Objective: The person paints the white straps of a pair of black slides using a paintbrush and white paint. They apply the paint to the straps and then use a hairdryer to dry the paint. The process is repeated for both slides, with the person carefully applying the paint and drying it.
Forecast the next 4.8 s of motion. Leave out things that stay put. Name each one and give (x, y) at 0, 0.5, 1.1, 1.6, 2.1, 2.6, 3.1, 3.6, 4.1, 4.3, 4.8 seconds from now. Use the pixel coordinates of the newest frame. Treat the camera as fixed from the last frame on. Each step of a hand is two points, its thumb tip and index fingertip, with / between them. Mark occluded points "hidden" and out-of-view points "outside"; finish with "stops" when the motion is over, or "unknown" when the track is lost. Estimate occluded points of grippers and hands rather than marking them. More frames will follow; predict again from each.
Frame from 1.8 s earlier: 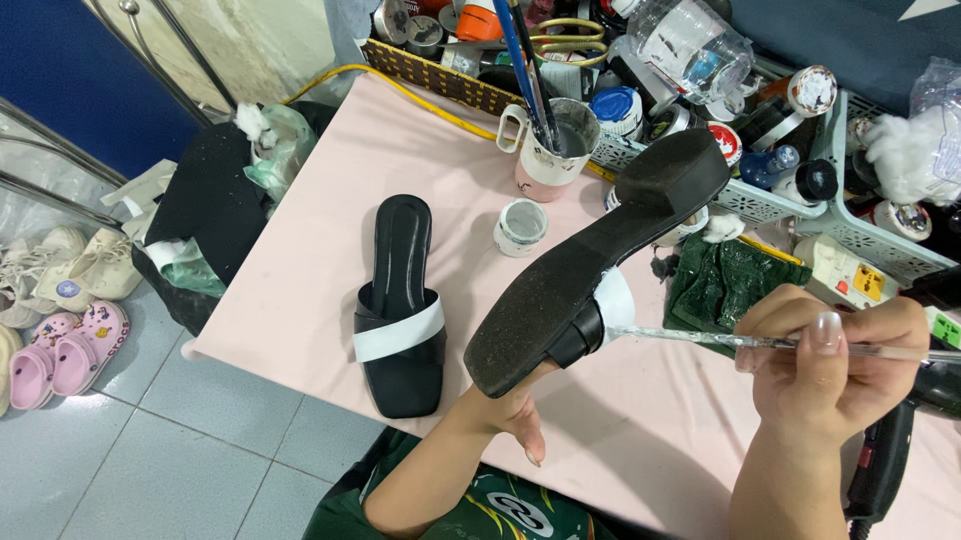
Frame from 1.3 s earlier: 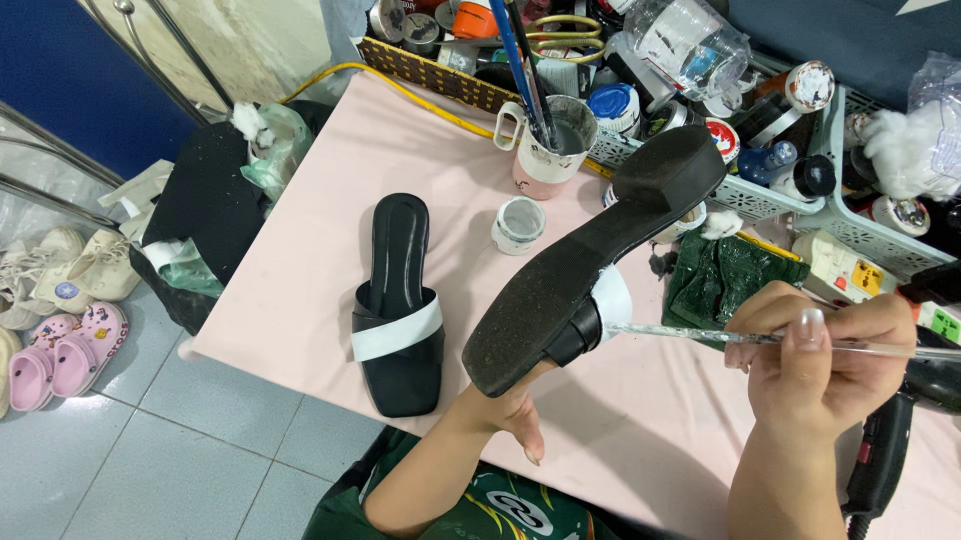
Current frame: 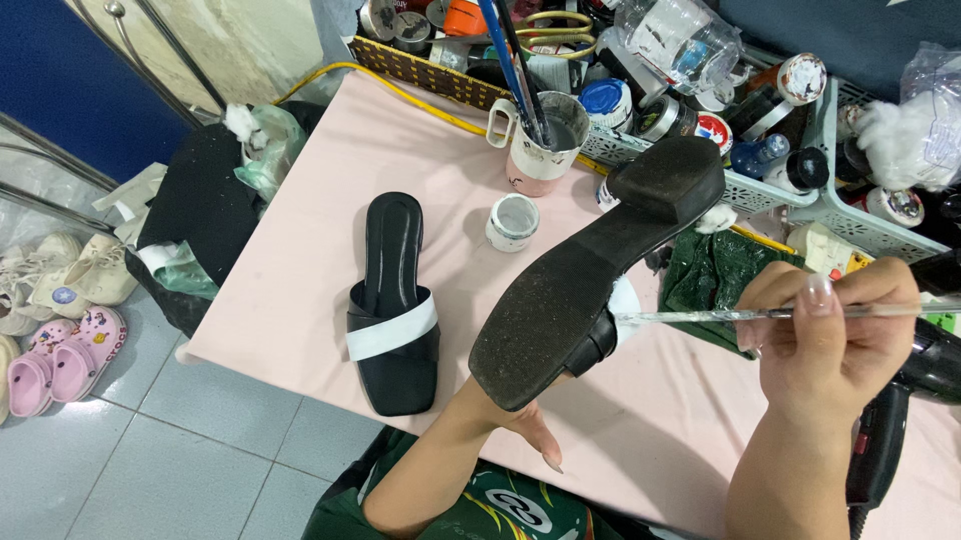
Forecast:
black slide with white strap: (589, 279) (595, 285) (592, 284) (590, 283) (587, 278) (579, 267) stops
clear-handled paintbrush: (788, 312) (795, 309) (795, 310) (797, 323) (800, 335) (787, 376) (783, 393) (778, 411) (793, 394) (780, 402) (774, 418)
left hand: (536, 464)/(574, 354) (530, 467)/(575, 358) (526, 469)/(575, 362) (521, 469)/(574, 363) (511, 459)/(566, 356) (509, 438)/(563, 333) (505, 437)/(563, 327) (501, 430)/(562, 323) (503, 437)/(562, 329) (499, 436)/(557, 324) (508, 436)/(562, 329)
right hand: (819, 281)/(834, 299) (824, 276)/(839, 296) (819, 277)/(839, 296) (825, 291)/(844, 306) (842, 303)/(857, 322) (783, 350)/(825, 355) (772, 361)/(801, 366) (776, 376)/(809, 385) (775, 353)/(810, 360) (777, 366)/(816, 376) (755, 375)/(797, 391)

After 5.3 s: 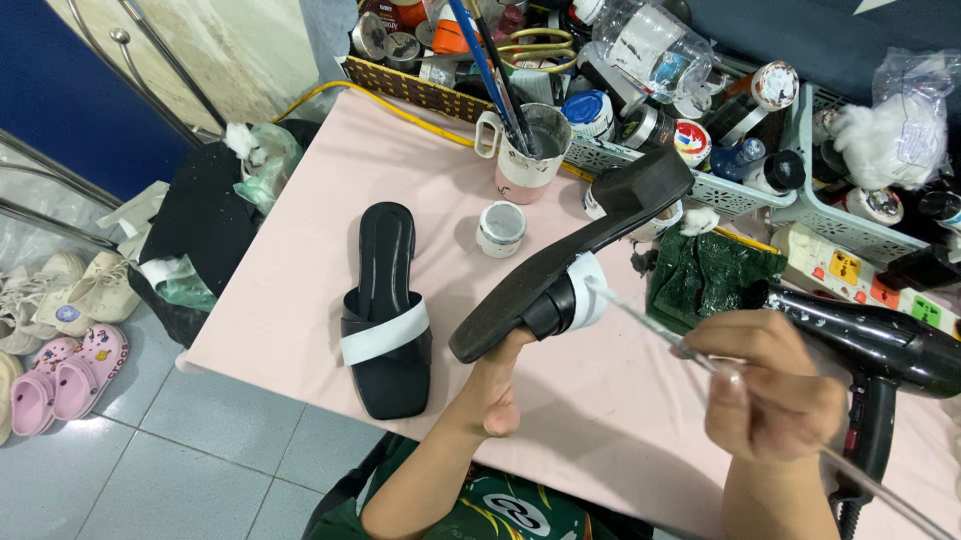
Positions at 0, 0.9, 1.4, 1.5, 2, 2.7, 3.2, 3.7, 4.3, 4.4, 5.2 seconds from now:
black slide with white strap: (566, 267) (575, 270) (578, 266) (580, 267) (579, 290) (582, 297) (586, 283) (624, 291) (629, 298) (630, 301) (629, 306)
clear-handled paintbrush: (749, 395) (742, 442) (758, 447) (776, 428) (818, 429) (832, 434) (795, 463) (800, 320) (730, 319) stops
black hairdryer: (880, 341) (880, 341) (880, 341) (880, 341) (880, 341) (880, 341) (880, 341) (880, 341) (883, 347) (880, 349) outside
left hand: (480, 432)/(551, 327) (459, 405)/(553, 313) (447, 397)/(547, 306) (449, 400)/(549, 308) (498, 467)/(556, 374) (503, 480)/(550, 382) (493, 449)/(554, 342) (472, 375)/(582, 313) (554, 421)/(596, 342) (561, 430)/(599, 349) (572, 420)/(600, 352)
right hand: (730, 360)/(762, 372) (700, 392)/(732, 416) (709, 388)/(736, 409) (730, 383)/(756, 388) (797, 390)/(818, 421) (798, 391)/(820, 396) (743, 402)/(776, 411) (788, 339)/(801, 334) (833, 400)/(878, 415) (824, 401)/(845, 416) (903, 473)/(952, 462)

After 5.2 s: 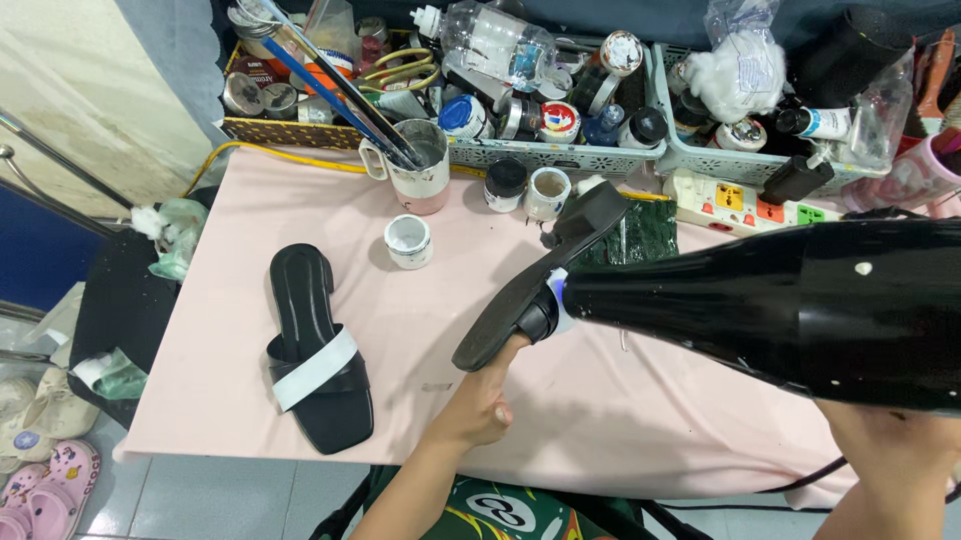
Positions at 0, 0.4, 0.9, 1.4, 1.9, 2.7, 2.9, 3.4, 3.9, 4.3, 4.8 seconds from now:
black hairdryer: (856, 312) (876, 347) (850, 422) (864, 291) (858, 241) (834, 437) (847, 410) (862, 287) (856, 316) (834, 451) (875, 337)
left hand: (503, 403)/(530, 331) (489, 404)/(534, 331) (467, 397)/(525, 328) (519, 442)/(533, 355) (526, 445)/(535, 357) (452, 396)/(523, 317) (462, 412)/(522, 328) (509, 457)/(537, 364) (485, 427)/(528, 349) (447, 418)/(530, 327) (499, 439)/(529, 367)
right hand: (803, 365)/(836, 343) (849, 392)/(853, 371) (840, 361)/(871, 330) (818, 355)/(847, 339) (823, 326)/(843, 317) (824, 335)/(857, 316) (819, 337)/(847, 321) (823, 346)/(846, 339) (816, 367)/(850, 330) (831, 368)/(869, 344) (835, 366)/(863, 352)

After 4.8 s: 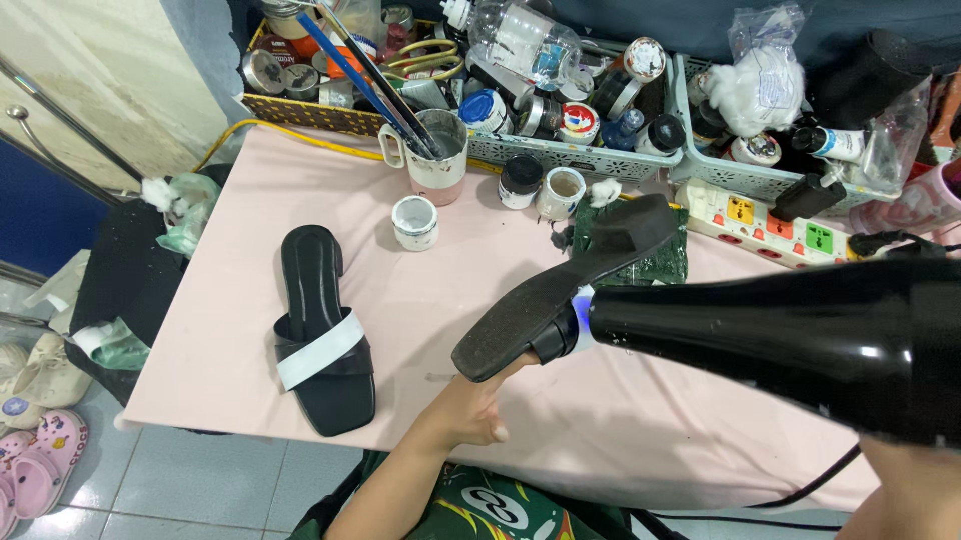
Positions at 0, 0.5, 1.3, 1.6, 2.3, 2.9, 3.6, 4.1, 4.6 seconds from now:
black slide with white strap: (557, 293) (558, 293) (562, 300) (558, 288) (580, 319) (526, 318) (552, 303) (560, 300) (515, 314)
black hairdryer: (886, 353) (873, 326) (871, 303) (866, 370) (899, 244) (790, 297) (776, 287) stops
left hand: (507, 427)/(537, 360) (490, 418)/(539, 354) (496, 430)/(544, 358) (472, 403)/(530, 334) (492, 349)/(511, 335) (549, 263)/(531, 280) (594, 211)/(574, 213) (621, 180)/(576, 214) (570, 217)/(535, 246)
right hand: (842, 380)/(871, 368) (852, 376)/(873, 372) (863, 368)/(869, 375) (872, 369)/(870, 379) (902, 339)/(884, 363) (772, 355)/(807, 359) (555, 411)/(597, 342) (571, 395)/(602, 338) (537, 381)/(571, 334)

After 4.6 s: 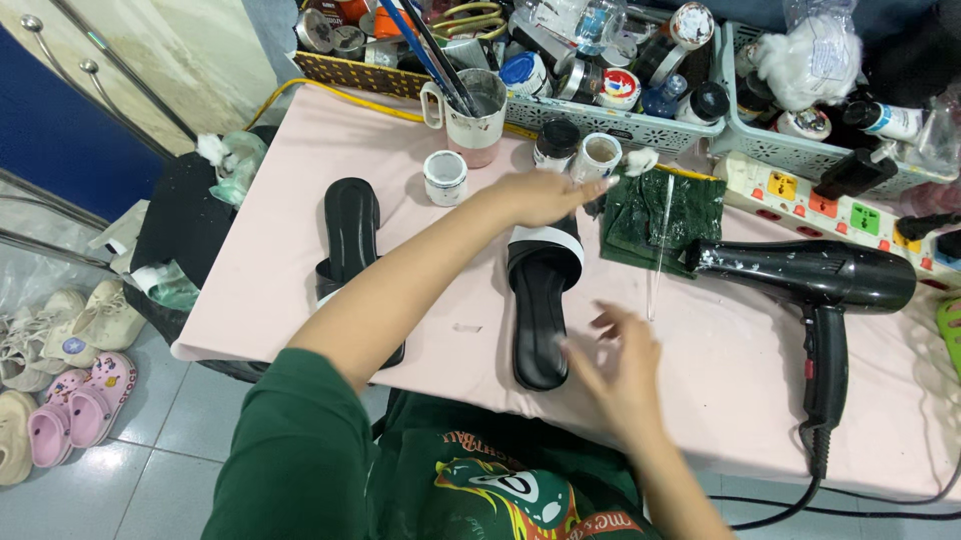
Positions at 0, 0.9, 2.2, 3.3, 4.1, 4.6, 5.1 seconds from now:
black slide with white strap: (544, 285) (574, 243) (475, 247) (480, 249) stops
black slide with white strap: (353, 262) (363, 274) (382, 273) stops
left hand: (606, 189)/(568, 220) (390, 225)/(397, 270) (495, 222)/(491, 260) (495, 216)/(487, 265) (495, 219)/(488, 267) (497, 218)/(490, 265) (506, 220)/(503, 259)
right hand: (561, 347)/(599, 304) (610, 232)/(621, 193) (558, 270)/(533, 252) (562, 329)/(527, 294) (554, 326)/(527, 292) (552, 322)/(529, 291) (597, 256)/(589, 253)

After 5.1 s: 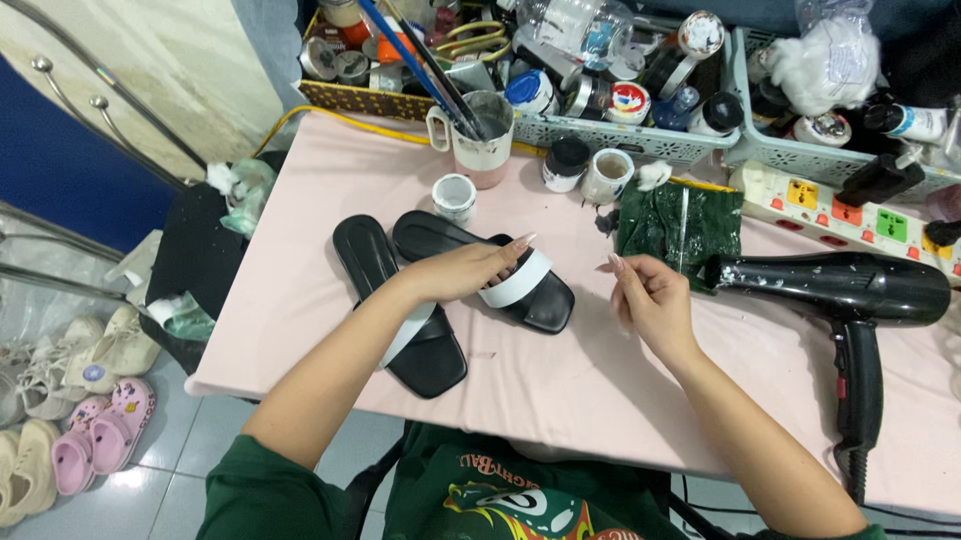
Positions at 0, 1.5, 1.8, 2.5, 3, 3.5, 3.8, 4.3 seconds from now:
small open jar of white paint: (453, 198) (532, 181) (532, 172) (539, 151) stops
paint jar with blue lid: (530, 93) (530, 93) (530, 93) (530, 93) (530, 93) (537, 82) (545, 67) (632, 230)
left hand: (522, 240)/(519, 277) (513, 226)/(495, 190) (530, 230)/(526, 196) (459, 149)/(399, 87) (457, 135)/(426, 116) (478, 163)/(447, 131) (510, 182)/(478, 145) (598, 214)/(605, 199)
right hand: (617, 271)/(609, 268) (718, 229)/(740, 214) (683, 278)/(701, 290) (608, 107)/(593, 96) (514, 18)/outside (558, 108)/(520, 67) (558, 102)/(553, 33) (644, 249)/(671, 206)

